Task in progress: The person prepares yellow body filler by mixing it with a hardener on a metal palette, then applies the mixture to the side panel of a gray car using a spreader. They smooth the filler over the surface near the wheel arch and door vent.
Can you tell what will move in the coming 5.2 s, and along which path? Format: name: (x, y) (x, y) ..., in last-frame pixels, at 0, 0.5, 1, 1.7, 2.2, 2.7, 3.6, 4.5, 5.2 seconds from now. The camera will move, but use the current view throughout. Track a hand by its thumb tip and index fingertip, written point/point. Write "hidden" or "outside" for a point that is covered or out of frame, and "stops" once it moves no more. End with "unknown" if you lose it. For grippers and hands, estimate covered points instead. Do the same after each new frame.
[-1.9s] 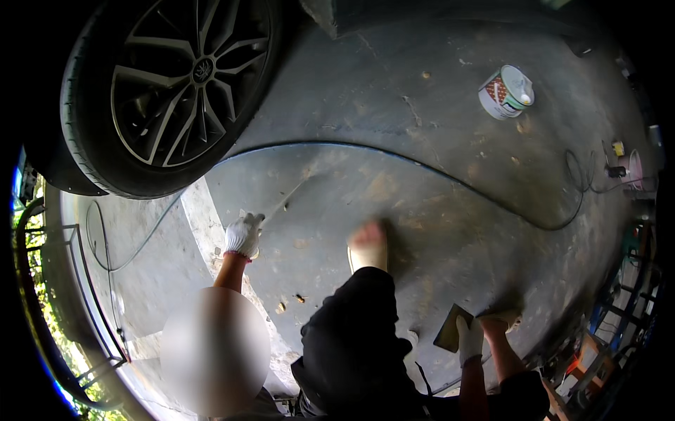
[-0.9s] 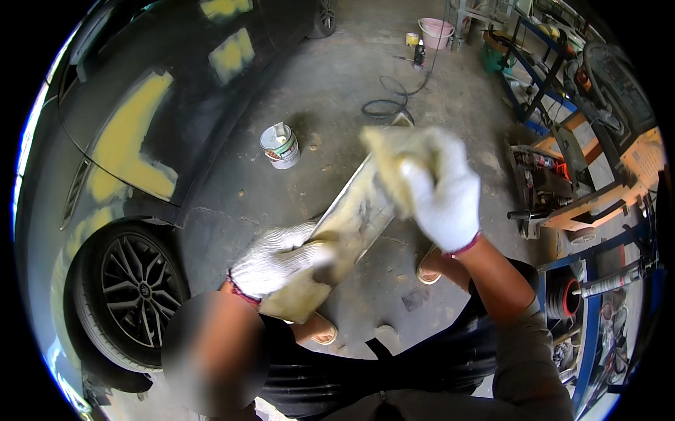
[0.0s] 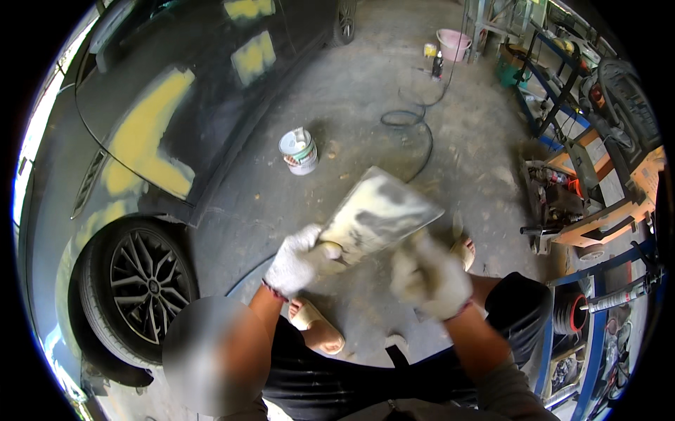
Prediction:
long metal mixing palette: (364, 223) (282, 227) (301, 238) (313, 273) (339, 263) (335, 248) (354, 286) (345, 261) (330, 223)
small filler spreader: (409, 272) (340, 232) (340, 255) (338, 227) (371, 232) (385, 222) (412, 213) (400, 210) (351, 250)
left hand: (334, 250)/(335, 239) (323, 242)/(330, 222) (333, 250)/(342, 234) (345, 257)/(367, 248) (325, 229)/(364, 228) (354, 259)/(354, 237) (365, 281)/(369, 265) (367, 264)/(366, 236) (306, 212)/(315, 205)
right hand: (407, 250)/(395, 244) (350, 224)/(355, 208) (348, 242)/(341, 229) (350, 240)/(358, 210) (370, 233)/(381, 213) (381, 242)/(396, 229) (411, 219)/(413, 198) (403, 224)/(408, 204) (339, 270)/(341, 254)

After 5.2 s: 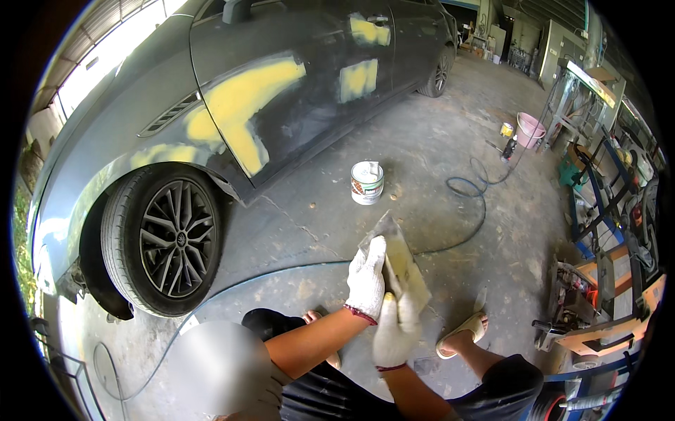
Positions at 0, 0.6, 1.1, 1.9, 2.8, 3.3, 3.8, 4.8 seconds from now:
long metal mixing palette: (393, 258) (396, 276) (385, 271) (380, 271) hidden hidden hidden hidden
small filler spreader: (406, 286) (398, 294) (402, 298) (400, 315) (380, 228) (358, 210) (374, 211) (380, 196)
left hand: (379, 241)/(385, 238) (388, 258)/(396, 257) (371, 242)/(379, 239) (357, 233)/(372, 226) unknown
right hand: (391, 299)/(396, 287) (407, 297)/(404, 294) (413, 298)/(407, 293) (410, 312)/(408, 302) (382, 225)/(386, 218) (362, 208)/(365, 203) (380, 201)/(377, 200) (384, 192)/(377, 186)

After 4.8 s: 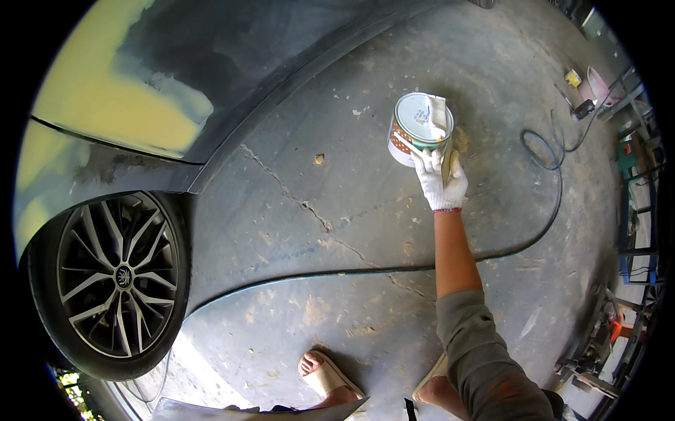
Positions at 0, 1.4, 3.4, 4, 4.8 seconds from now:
long metal mixing palette: hidden outside (414, 377) (359, 387) (379, 378)
small filler spreader: (448, 163) (455, 372) (449, 360) (481, 342) (453, 371)
body filler can: (420, 133) (428, 375) stops
round can lid: (424, 117) (423, 342) hidden (479, 336) (471, 393)
white hardener tube: (437, 116) (432, 340) hidden (487, 325) (480, 365)
right hand: (457, 157)/(444, 142) (466, 370)/(465, 360) (463, 361)/(460, 345) (491, 345)/(492, 331) (454, 373)/(456, 358)

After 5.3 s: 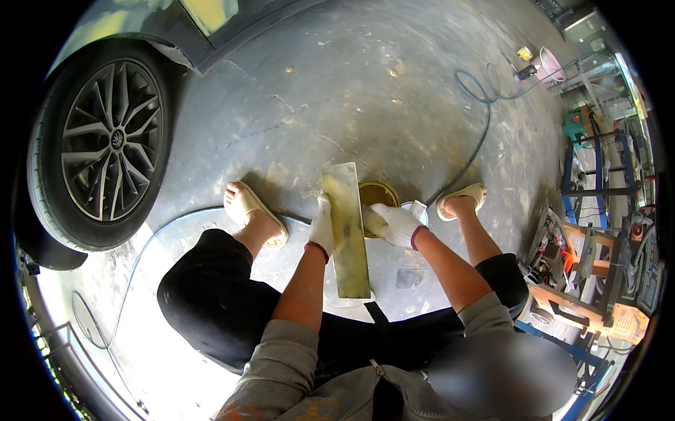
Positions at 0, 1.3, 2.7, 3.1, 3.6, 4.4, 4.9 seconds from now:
long metal mixing palette: (347, 232) (350, 239) (376, 229) (369, 223) (323, 203) (333, 222) (334, 221)
small filler spreader: (373, 220) (368, 227) (451, 223) (429, 187) (382, 209) (349, 225) (355, 213)
left hand: (320, 198)/(343, 205) (324, 205)/(343, 208) (373, 230)/(372, 220) (360, 233)/(359, 221) (320, 201)/(322, 189) (330, 210)/(333, 201) (331, 209)/(336, 202)
right hand: (382, 224)/(377, 205) (366, 221)/(358, 214) (464, 239)/(474, 219) (452, 221)/(453, 197) (372, 216)/(373, 212) (347, 219)/(344, 216) (366, 213)/(362, 208)

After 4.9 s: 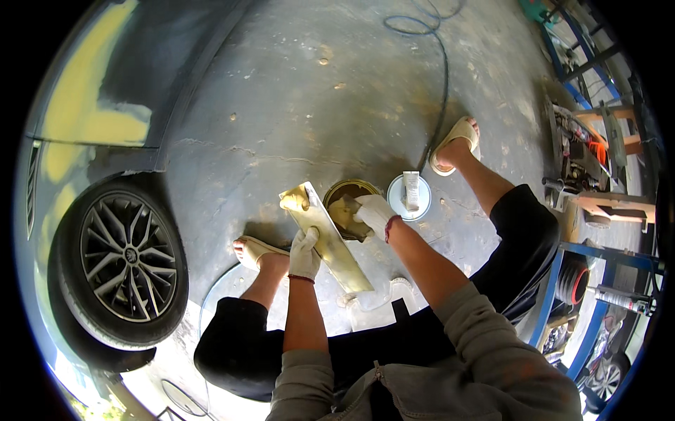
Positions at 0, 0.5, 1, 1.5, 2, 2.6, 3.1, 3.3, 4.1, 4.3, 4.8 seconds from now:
long metal mixing palette: (325, 237) (308, 236) (327, 243) (304, 255) (330, 254) (314, 259) (302, 264) (319, 254) (282, 248) (284, 241) (319, 241)
small filler spreader: (348, 216) (363, 197) (317, 298) (331, 215) (331, 246) (377, 215) (384, 243) (334, 228) hidden hidden hidden
left hand: (316, 228)/(319, 218) (302, 224)/(303, 217) (321, 250)/(317, 224) (300, 268)/(298, 247) (318, 260)/(317, 234) (318, 258)/(312, 231) (280, 271)/(289, 233) (303, 264)/(304, 234) (287, 257)/(278, 241) (291, 255)/(283, 234) (323, 246)/(320, 232)
right hand: (358, 212)/(354, 207) (392, 201)/(378, 190) (364, 292)/(329, 273) (392, 226)/(343, 215) (362, 258)/(342, 228) (399, 239)/(369, 207) (402, 231)/(384, 211) (399, 236)/(389, 223) (410, 174)/(411, 169) (424, 190)/(426, 183) (414, 196)/(415, 181)

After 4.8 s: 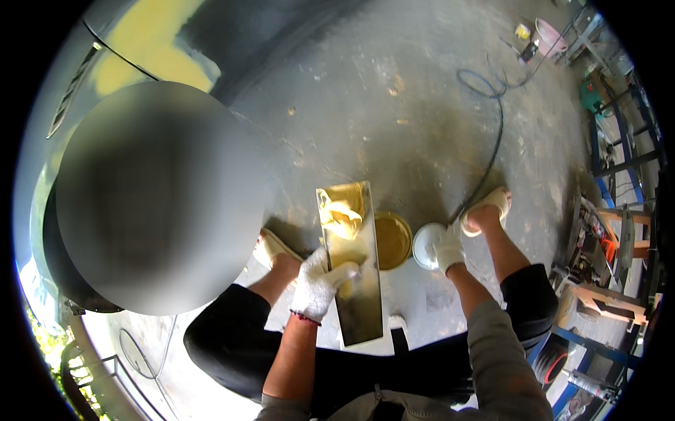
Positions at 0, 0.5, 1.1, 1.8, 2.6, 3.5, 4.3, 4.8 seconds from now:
long metal mixing palette: (352, 261) (359, 265) (370, 271) (375, 269) (375, 270) (379, 271) (376, 269) (374, 268)
white hardener tube: (440, 242) (451, 218) (437, 256) (440, 249) (430, 257) (409, 250) (409, 241) (409, 234)
left hand: (355, 267)/(355, 253) (364, 261)/(360, 245) (371, 268)/(372, 253) (377, 272)/(377, 255) stops
right hand: (434, 245)/(439, 232) (453, 216)/(447, 204) (429, 236)/(415, 228) (425, 224)/(418, 217) (410, 216)/(401, 230) (396, 205)/(395, 227) (395, 195)/(398, 218) (400, 189)/(399, 212)

